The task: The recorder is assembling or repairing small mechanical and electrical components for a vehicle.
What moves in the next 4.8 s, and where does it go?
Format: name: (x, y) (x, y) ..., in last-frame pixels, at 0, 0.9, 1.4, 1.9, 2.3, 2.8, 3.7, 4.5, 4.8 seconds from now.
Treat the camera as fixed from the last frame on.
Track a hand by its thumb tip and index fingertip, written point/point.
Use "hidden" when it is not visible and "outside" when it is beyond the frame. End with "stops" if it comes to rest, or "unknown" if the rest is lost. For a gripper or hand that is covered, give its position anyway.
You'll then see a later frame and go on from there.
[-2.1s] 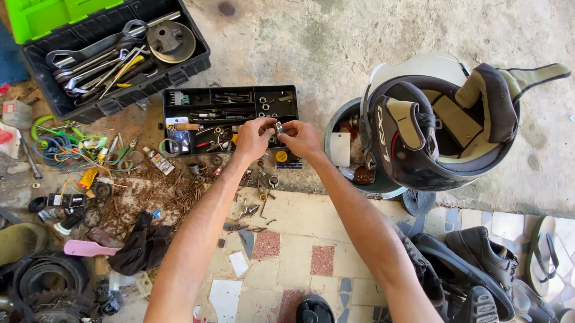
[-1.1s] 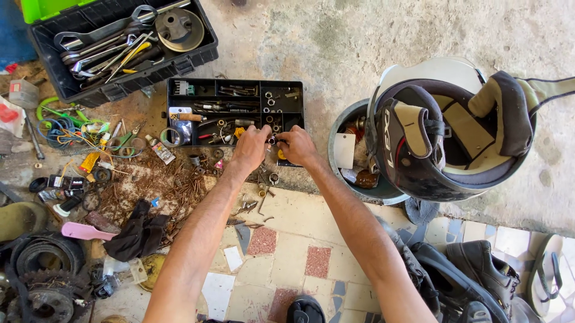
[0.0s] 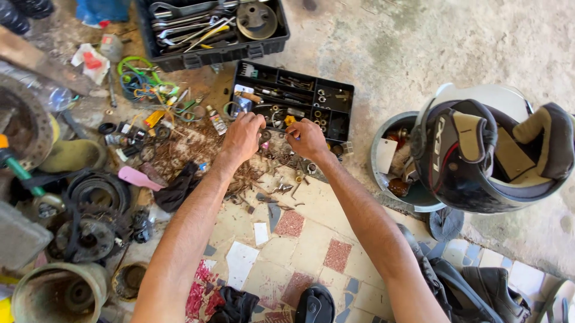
dark cloth rag: (178, 188) (178, 188) (167, 184) (179, 170) (186, 161) stops
thin rusty nail: hidden hidden hidden hidden hidden (181, 144) (195, 176) (69, 171) (80, 166)
left hand: (258, 133)/(261, 126) (196, 180)/(190, 162) (158, 170)/(157, 169) (147, 165)/(143, 165) (171, 166)/(171, 168) (173, 156)/(171, 149) (190, 187)/(191, 178) (40, 172)/(50, 165) (87, 168)/(88, 162)
right hand: (288, 137)/(289, 133) (224, 162)/(219, 155) (214, 165)/(210, 161) (195, 158)/(190, 156) (184, 159)/(184, 158) (190, 141)/(190, 138) (212, 175)/(221, 167) (115, 170)/(116, 150) (133, 179)/(141, 156)

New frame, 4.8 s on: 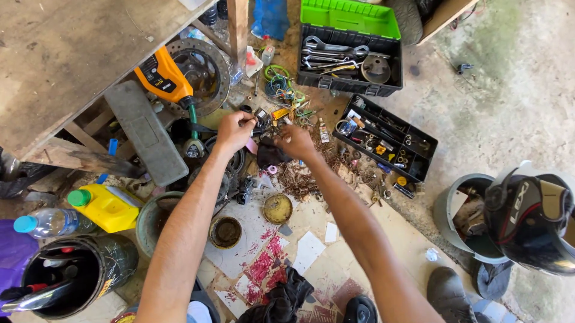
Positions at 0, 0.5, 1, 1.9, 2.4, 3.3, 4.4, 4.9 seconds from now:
dark cloth rag: (270, 154) (280, 145) (311, 161) (325, 166) stops
thin rusty nail: (251, 119) (256, 123) (268, 128) (249, 130) (271, 119) (382, 125) (363, 158) (391, 156)
brown sandpaper piece: hidden hidden hidden hidden (289, 122) (384, 98) (354, 113) (382, 108)
left hand: (255, 122)/(255, 119) (259, 125)/(259, 123) (270, 131)/(269, 130) (248, 134)/(251, 130) (269, 123)/(271, 119) (383, 137)/(380, 135) (369, 163)/(373, 172) (391, 168)/(394, 177)
right hand: (274, 142)/(282, 129) (292, 134)/(293, 135) (319, 144)/(326, 134) (258, 141)/(270, 150) (286, 122)/(294, 128) (401, 141)/(406, 142) (378, 176)/(395, 175) (412, 167)/(431, 170)

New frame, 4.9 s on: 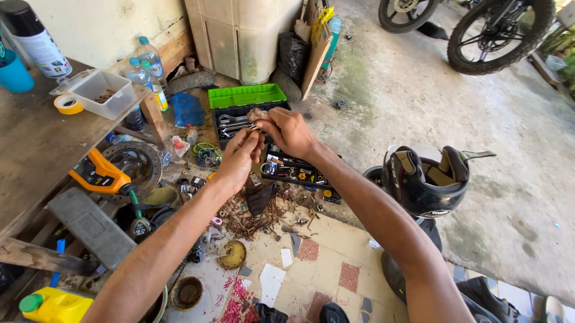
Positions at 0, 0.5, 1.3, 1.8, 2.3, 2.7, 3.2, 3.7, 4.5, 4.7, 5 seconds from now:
thin rusty nail: (253, 127) (233, 119) (205, 133) (187, 142) (170, 155) (172, 145) (122, 95) (89, 69) hidden hidden hidden
brown sandpaper piece: (258, 115) (265, 90) (211, 183) stops
left hand: (257, 135)/(262, 140) (228, 124)/(223, 125) (195, 150)/(188, 151) (177, 149)/(170, 150) (158, 159)/(149, 159) (164, 152)/(156, 148) (110, 99)/(104, 93) (77, 74)/(73, 67) (89, 65)/(85, 56) (108, 54)/(105, 48) (167, 70)/(164, 63)
right hand: (259, 124)/(273, 124) (261, 91)/(270, 101) (216, 161)/(220, 166) (196, 134)/(200, 145) (182, 150)/(185, 162) (184, 136)/(184, 147) (138, 92)/(140, 101) (106, 65)/(109, 74) (135, 70)/(139, 74) (150, 72)/(152, 74) (192, 80)/(195, 82)

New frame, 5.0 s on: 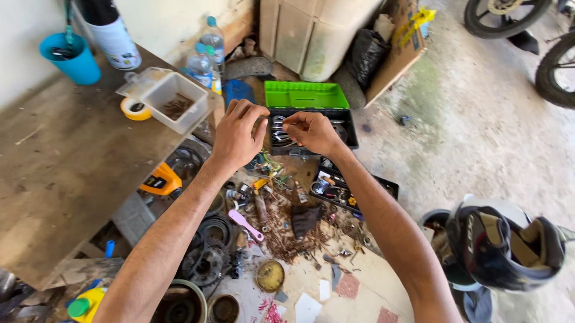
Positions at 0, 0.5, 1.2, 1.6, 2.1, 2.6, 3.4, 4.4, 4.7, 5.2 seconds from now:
dark cloth rag: (305, 220) (305, 220) (305, 220) (305, 220) (305, 220) (305, 220) (300, 214) (323, 183) (330, 192) (331, 197)
brass-colored washer: hidden hidden hidden hidden hidden hidden (293, 203) (317, 183) (324, 183) (333, 184)
left hand: (264, 122)/(264, 115) (324, 154)/(322, 144) (340, 189)/(339, 180) (344, 213)/(342, 207) (339, 233)/(343, 224) (340, 234)/(341, 228) (293, 201)/(295, 197) (316, 184)/(318, 182) (323, 183)/(320, 182) (333, 186)/(329, 185)
right hand: (284, 126)/(284, 126) (362, 168)/(361, 165) (376, 207)/(376, 203) (373, 217)/(374, 216) (360, 235)/(360, 232) (354, 236)/(353, 233) (311, 214)/(313, 204) (330, 186)/(329, 170) (346, 183)/(328, 174) (334, 187)/(337, 182)

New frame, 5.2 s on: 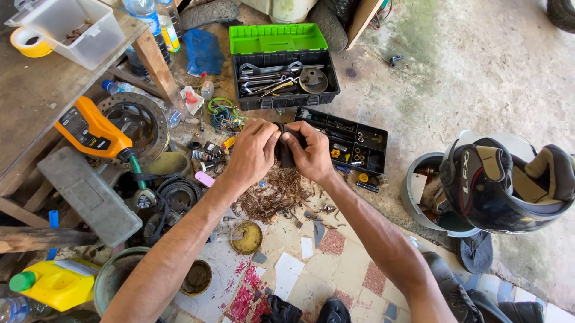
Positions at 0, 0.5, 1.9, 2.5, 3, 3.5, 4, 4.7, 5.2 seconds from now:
dark cloth rag: (286, 148) (297, 134) (290, 131) (259, 163) (254, 182) stops
brass-colored washer: (279, 131) (279, 125) (252, 114) (234, 120) (241, 119) (272, 131) (308, 149) (365, 139) (364, 148)
left hand: (279, 133)/(276, 132) (274, 127)/(279, 127) (248, 117)/(248, 111) (232, 120)/(233, 115) (232, 121)/(231, 114) (264, 130)/(267, 127) (307, 148)/(303, 145) (369, 134)/(366, 133) (368, 140)/(364, 141)
right hand: (284, 135)/(287, 129) (304, 117)/(298, 114) (294, 103)/(284, 106) (255, 158)/(258, 151) (249, 135)/(256, 120) (270, 139)/(270, 125) (311, 154)/(310, 150) (377, 134)/(376, 131) (375, 139)/(375, 137)

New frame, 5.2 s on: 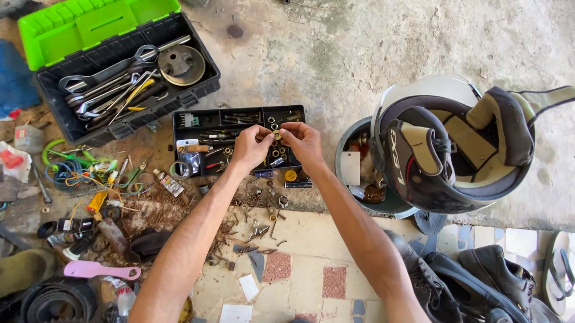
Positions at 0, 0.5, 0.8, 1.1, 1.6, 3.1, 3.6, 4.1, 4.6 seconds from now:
dark cloth rag: (149, 244) (149, 244) (149, 244) (149, 244) (149, 244) (132, 249) (119, 239) (143, 199) (150, 197)
brass-colored washer: (277, 135) (276, 124) (269, 121) (269, 121) (269, 121) hidden hidden hidden hidden
left hand: (273, 135)/(270, 135) (271, 125)/(269, 122) (257, 128)/(256, 123) (243, 132)/(242, 126) (164, 158)/(160, 152) (104, 224)/(104, 222) (110, 246)/(110, 241) (120, 255)/(122, 253) (146, 255)/(143, 256)
right hand: (281, 131)/(282, 126) (285, 120)/(284, 115) (294, 121)/(295, 115) (277, 125)/(277, 118) (211, 145)/(206, 136) (137, 262)/(127, 237) (120, 246)/(118, 240) (144, 206)/(131, 200) (145, 231)/(145, 229)

